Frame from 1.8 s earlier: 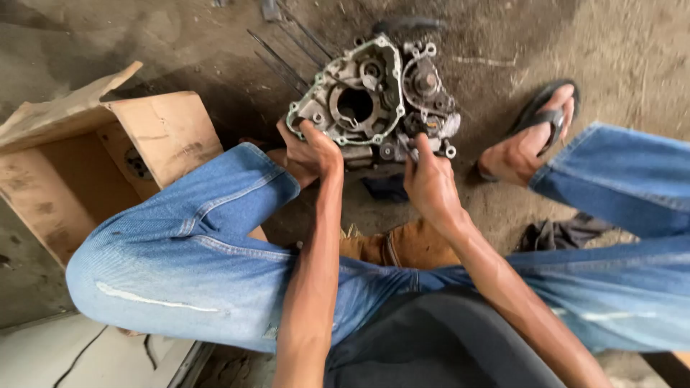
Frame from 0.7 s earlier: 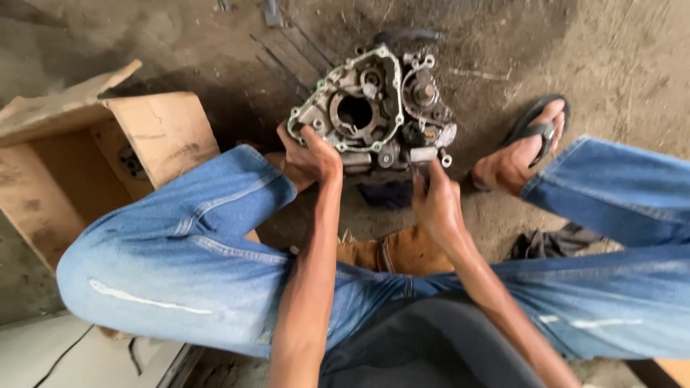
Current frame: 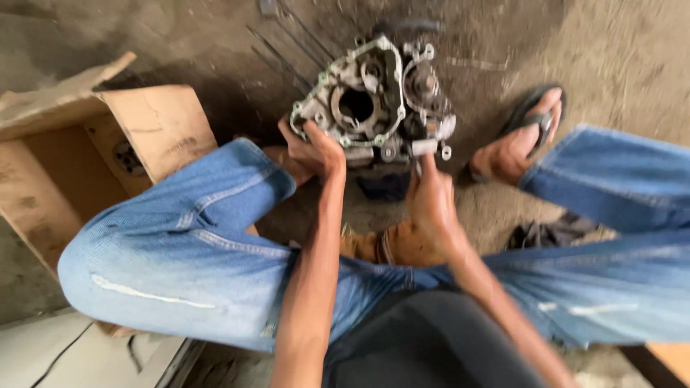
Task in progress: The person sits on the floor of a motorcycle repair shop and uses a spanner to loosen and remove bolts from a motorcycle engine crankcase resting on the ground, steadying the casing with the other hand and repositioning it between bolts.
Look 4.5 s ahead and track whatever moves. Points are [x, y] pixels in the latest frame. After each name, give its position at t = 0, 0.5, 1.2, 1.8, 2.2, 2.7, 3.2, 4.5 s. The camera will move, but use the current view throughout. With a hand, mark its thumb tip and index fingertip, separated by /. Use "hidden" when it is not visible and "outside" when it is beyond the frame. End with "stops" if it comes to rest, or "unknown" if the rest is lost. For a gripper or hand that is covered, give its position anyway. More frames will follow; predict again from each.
small metal hand tool: [416, 167] [417, 162] [424, 182] [416, 164] [419, 161] [414, 170] [412, 156] [410, 150]
right hand: [415, 170]/[419, 156] [415, 165]/[421, 156] [428, 190]/[423, 169] [422, 178]/[414, 156] [425, 166]/[420, 146] [418, 178]/[420, 166] [408, 158]/[409, 145] [419, 159]/[411, 145]

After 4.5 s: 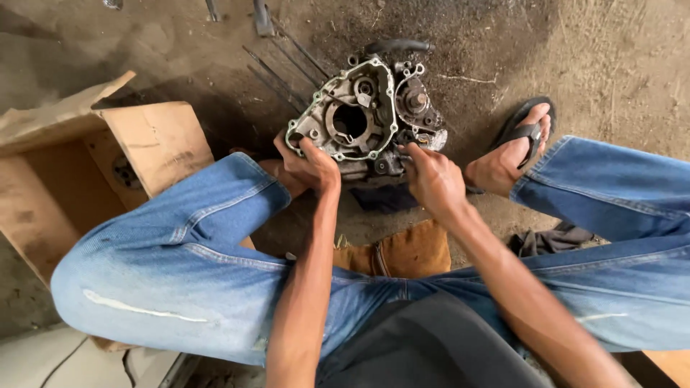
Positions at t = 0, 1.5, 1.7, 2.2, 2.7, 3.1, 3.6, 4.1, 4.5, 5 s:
small metal hand tool: [403, 156] [403, 169] [409, 168] [414, 169] [407, 160] [403, 156] [404, 161] stops
right hand: [412, 164]/[404, 151] [407, 181]/[404, 162] [413, 170]/[408, 177] [416, 175]/[408, 158] [412, 158]/[404, 150] [417, 162]/[404, 152] [427, 149]/[402, 151] [427, 157]/[406, 144] [410, 158]/[401, 155] [422, 164]/[409, 159]

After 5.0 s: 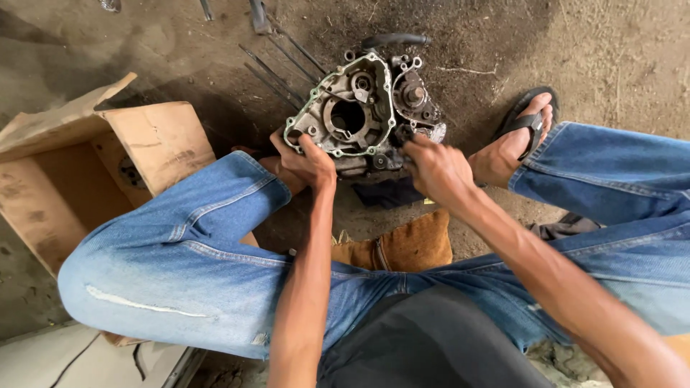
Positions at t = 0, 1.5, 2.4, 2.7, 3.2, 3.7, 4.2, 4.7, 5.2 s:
right hand: [422, 157]/[410, 152] [411, 163]/[411, 151] [411, 165]/[417, 151] [414, 171]/[416, 160] [419, 161]/[418, 151] [427, 176]/[412, 160] [420, 157]/[405, 145] [416, 151]/[408, 135] [420, 166]/[413, 150]

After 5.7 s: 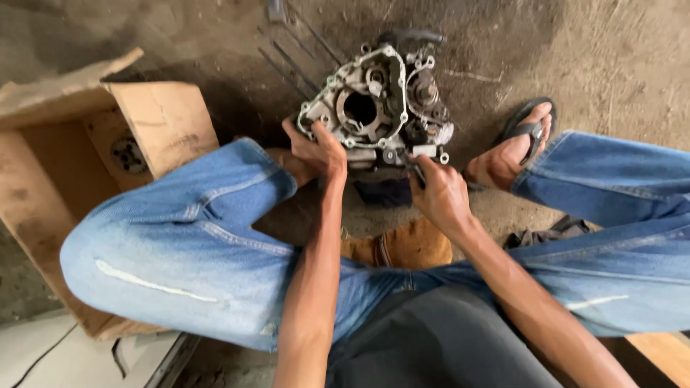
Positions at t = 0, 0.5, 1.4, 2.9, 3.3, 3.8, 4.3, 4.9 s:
small metal hand tool: [416, 171] [413, 162] [413, 171] [410, 155] [411, 161] [412, 162] [425, 155] [421, 173]
right hand: [412, 175]/[411, 157] [409, 164]/[408, 151] [413, 179]/[414, 166] [415, 178]/[414, 152] [415, 180]/[412, 158] [411, 172]/[411, 157] [428, 161]/[425, 148] [423, 180]/[424, 166]

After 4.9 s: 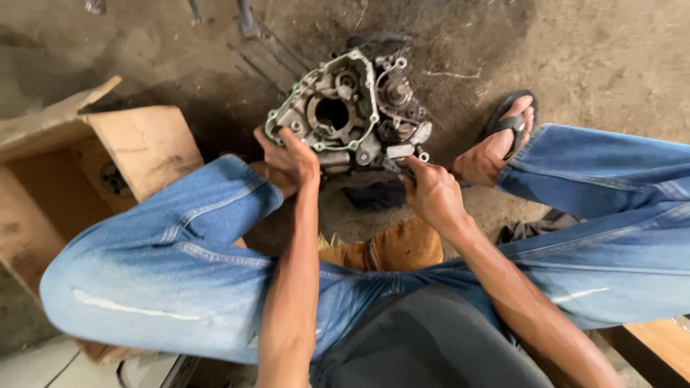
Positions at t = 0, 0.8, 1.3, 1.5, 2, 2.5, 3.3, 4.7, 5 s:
grey metal engine crankcase: [349, 114] [340, 111] stops
small metal hand tool: [401, 169] [433, 145] [432, 142] [433, 139] [436, 140] [427, 150] [427, 154] [430, 145] [428, 152]
left hand: [280, 126]/[267, 124] [267, 119]/[249, 120] [265, 117]/[249, 117] [263, 118]/[245, 119] [265, 119]/[248, 118] [262, 116]/[243, 114] [262, 119]/[251, 116] [263, 119]/[258, 118] [263, 117]/[260, 117]
right hand: [403, 176]/[403, 162] [429, 149]/[430, 139] [434, 146]/[433, 142] [431, 142]/[433, 132] [440, 140]/[440, 134] [429, 154]/[426, 141] [425, 156]/[427, 144] [429, 148]/[434, 134] [424, 157]/[423, 142]

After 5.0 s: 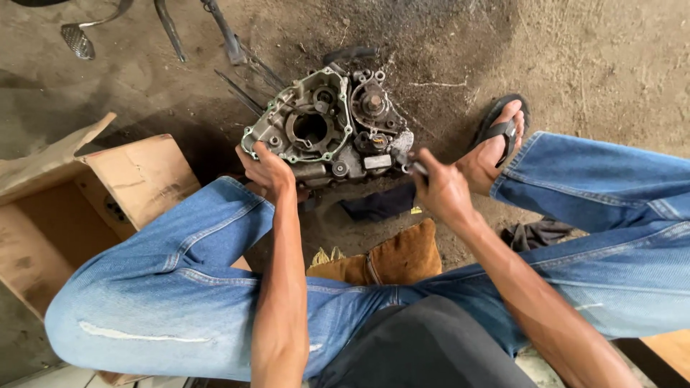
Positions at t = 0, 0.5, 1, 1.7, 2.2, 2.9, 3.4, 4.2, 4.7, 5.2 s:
small metal hand tool: [416, 166] [418, 159] [418, 161] [416, 159] [418, 158] [413, 162] [417, 162] [423, 152] stops
right hand: [412, 171]/[411, 156] [418, 167]/[416, 155] [416, 170]/[415, 161] [419, 165]/[418, 149] [421, 164]/[414, 161] [420, 170]/[418, 159] [419, 173]/[421, 156] [425, 157]/[425, 156] [422, 163]/[426, 153] [430, 163]/[432, 153]

